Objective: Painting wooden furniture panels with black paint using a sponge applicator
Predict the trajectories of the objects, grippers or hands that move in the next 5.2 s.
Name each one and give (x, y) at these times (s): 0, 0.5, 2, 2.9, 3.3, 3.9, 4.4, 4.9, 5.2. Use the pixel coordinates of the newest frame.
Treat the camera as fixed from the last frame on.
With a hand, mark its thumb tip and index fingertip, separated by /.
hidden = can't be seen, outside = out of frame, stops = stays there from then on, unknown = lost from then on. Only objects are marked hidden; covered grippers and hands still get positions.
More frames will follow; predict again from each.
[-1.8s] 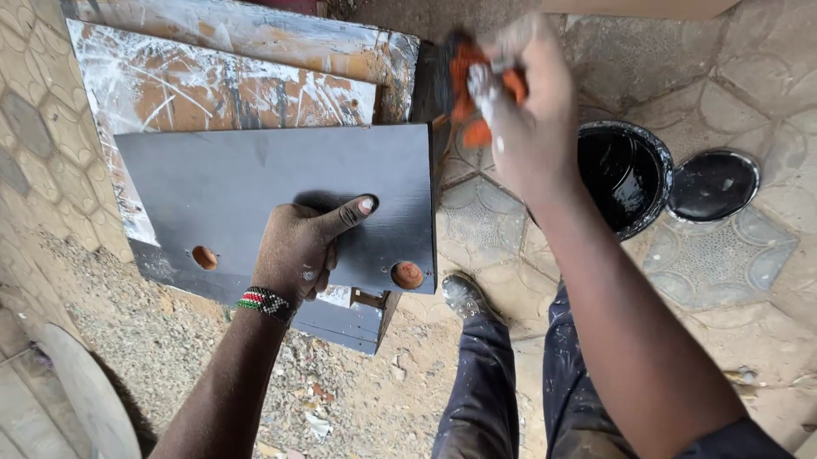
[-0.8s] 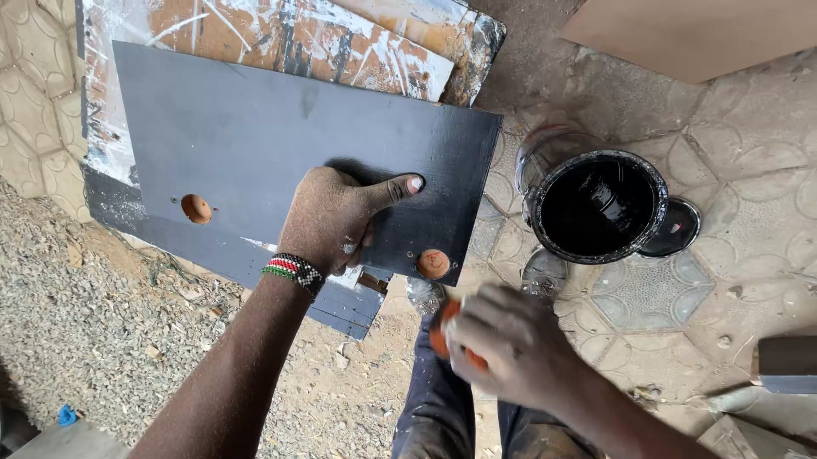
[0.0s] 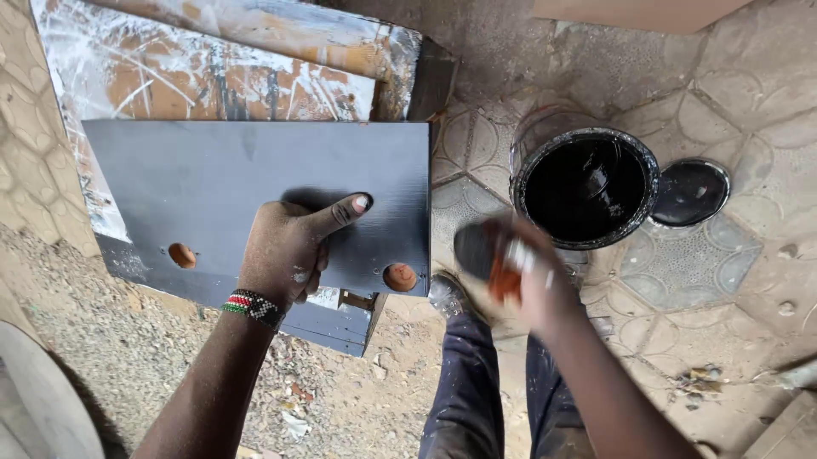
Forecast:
black panel with two round hinge holes: (268, 204) (279, 197) (303, 220) (297, 214) (289, 215) (277, 199) (269, 196) (274, 206) (278, 209)
orange sponge applicator with black tip: (492, 258) (479, 189) (464, 360) (465, 306) (487, 268) (474, 151) (494, 276) (466, 230) (499, 310)
left hand: (372, 195)/(331, 255) (377, 188)/(332, 251) (383, 229)/(338, 281) (388, 228)/(341, 277) (389, 235)/(340, 280) (398, 227)/(346, 289) (398, 222)/(351, 286) (397, 224)/(357, 266) (391, 218)/(348, 266)
right hand: (497, 234)/(487, 221) (512, 156)/(480, 166) (465, 356)/(462, 350) (469, 304)/(477, 300) (491, 257)/(490, 250) (469, 136)/(465, 147) (496, 277)/(497, 265) (456, 236)/(475, 252) (503, 297)/(496, 285)

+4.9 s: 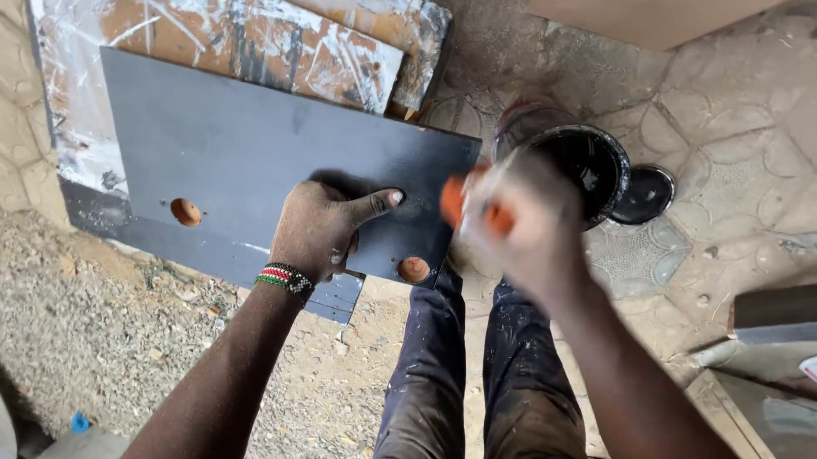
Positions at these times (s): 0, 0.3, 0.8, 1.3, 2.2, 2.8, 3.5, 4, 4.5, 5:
black panel with two round hinge holes: (283, 166) (282, 171) (285, 174) (300, 177) (311, 212) (338, 248) (283, 156) (283, 164) (289, 165) (309, 161)
orange sponge applicator with black tip: (470, 204) (487, 281) (474, 271) (448, 255) (331, 346) (392, 350) (588, 296) (504, 246) (451, 304) (444, 280)
left hand: (401, 195)/(361, 232) (393, 189)/(348, 233) (390, 192)/(344, 236) (399, 190)/(346, 237) (362, 183)/(327, 122) (354, 212)/(299, 185) (248, 206)/(262, 216) (328, 169)/(312, 190) (391, 120)/(351, 81) (394, 120)/(358, 89)
right hand: (459, 209)/(477, 224) (492, 268)/(484, 259) (459, 253)/(455, 253) (451, 226)/(438, 226) (346, 334)/(336, 287) (400, 330)/(383, 310) (612, 294)/(588, 230) (513, 232)/(514, 208) (457, 301)/(451, 287) (452, 267)/(451, 244)

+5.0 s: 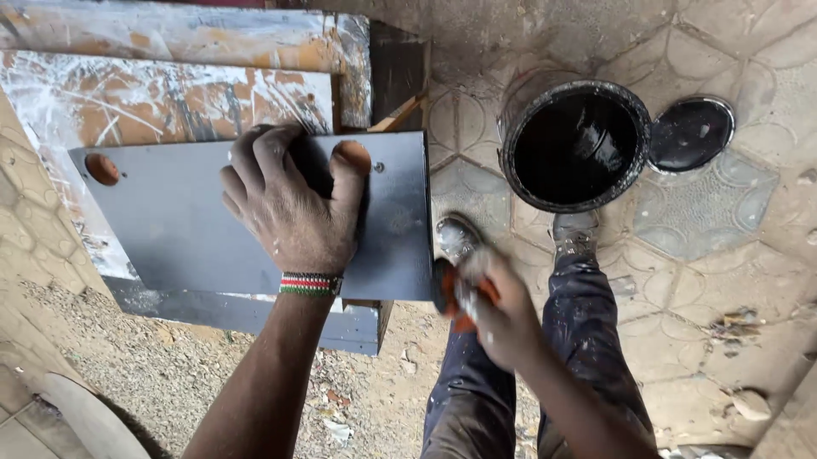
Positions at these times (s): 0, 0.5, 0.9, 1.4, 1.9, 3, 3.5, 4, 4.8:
black panel with two round hinge holes: (268, 217) (276, 217) (280, 215) (275, 218) (271, 218) (251, 225) (263, 218) (281, 211) (273, 215)
orange sponge applicator with black tip: (457, 293) (460, 313) (452, 237) (463, 332) (435, 130) (456, 320) (469, 322) (445, 160) (469, 316)
right hand: (460, 277)/(457, 253) (453, 305)/(451, 305) (456, 238)/(454, 236) (472, 326)/(462, 320) (449, 128)/(440, 119) (467, 327)/(470, 316) (468, 306)/(475, 301) (443, 126)/(429, 137) (481, 303)/(480, 296)

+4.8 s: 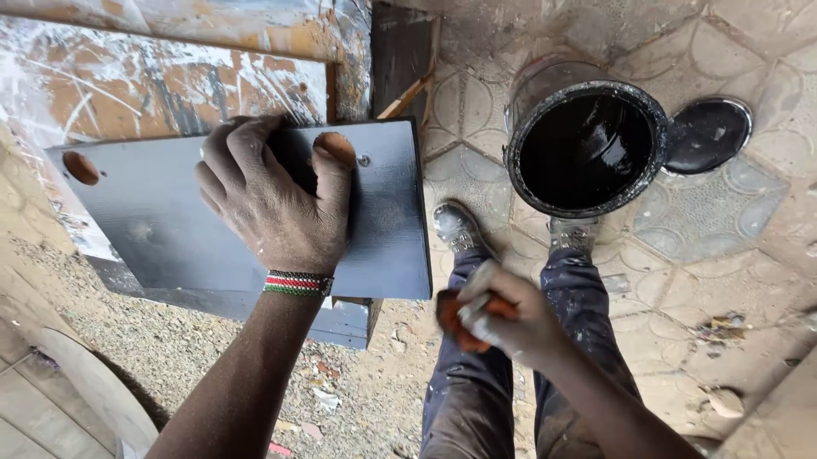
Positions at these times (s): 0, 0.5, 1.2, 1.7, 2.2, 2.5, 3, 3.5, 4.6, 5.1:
black panel with two round hinge holes: (258, 210) (265, 207) (277, 199) (281, 205) (275, 210) (268, 208) (228, 211) (232, 212) (234, 204) (156, 411)
orange sponge applicator with black tip: (462, 319) (451, 290) (450, 249) (452, 148) (461, 143) (451, 243) (416, 190) (468, 101) (516, 421) outside
left hand: (325, 143)/(277, 126) (327, 139)/(280, 119) (330, 133)/(283, 117) (325, 137)/(283, 121) (321, 145)/(279, 122) (325, 141)/(280, 120) (319, 141)/(273, 118) (318, 142)/(286, 116) (328, 126)/(279, 89) outside
right hand: (475, 306)/(475, 298) (458, 287)/(464, 285) (458, 251)/(454, 250) (469, 154)/(471, 151) (488, 112)/(454, 130) (439, 201)/(436, 207) (426, 183)/(446, 199) (487, 79)/(474, 91) (535, 416)/(525, 399) unknown

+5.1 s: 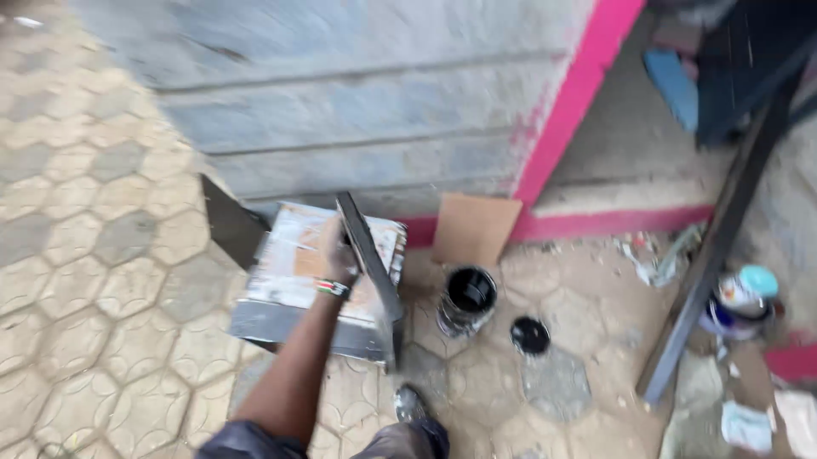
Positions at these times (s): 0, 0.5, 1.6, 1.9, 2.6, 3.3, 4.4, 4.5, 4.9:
black panel with two round hinge holes: (370, 268) (403, 361) (294, 426) outside outside hidden hidden hidden hidden
orange sponge applicator with black tip: (529, 432) (592, 451) outside outside outside hidden hidden hidden hidden
left hand: (358, 228)/(353, 230) (331, 266)/(334, 267) (255, 344)/(264, 350) outside outside unknown

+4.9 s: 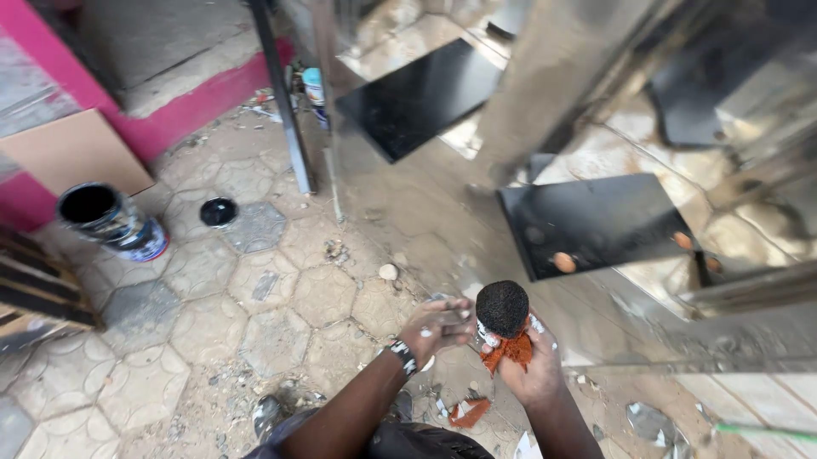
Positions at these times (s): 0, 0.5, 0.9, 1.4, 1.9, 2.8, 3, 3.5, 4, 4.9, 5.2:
orange sponge applicator with black tip: (504, 324) (155, 360) outside outside outside outside outside outside outside outside outside
left hand: (457, 306)/(465, 307) (101, 374)/(115, 393) outside outside outside outside outside outside outside outside outside
right hand: (521, 315)/(509, 312) (153, 356)/(148, 327) outside outside outside outside outside outside outside outside outside

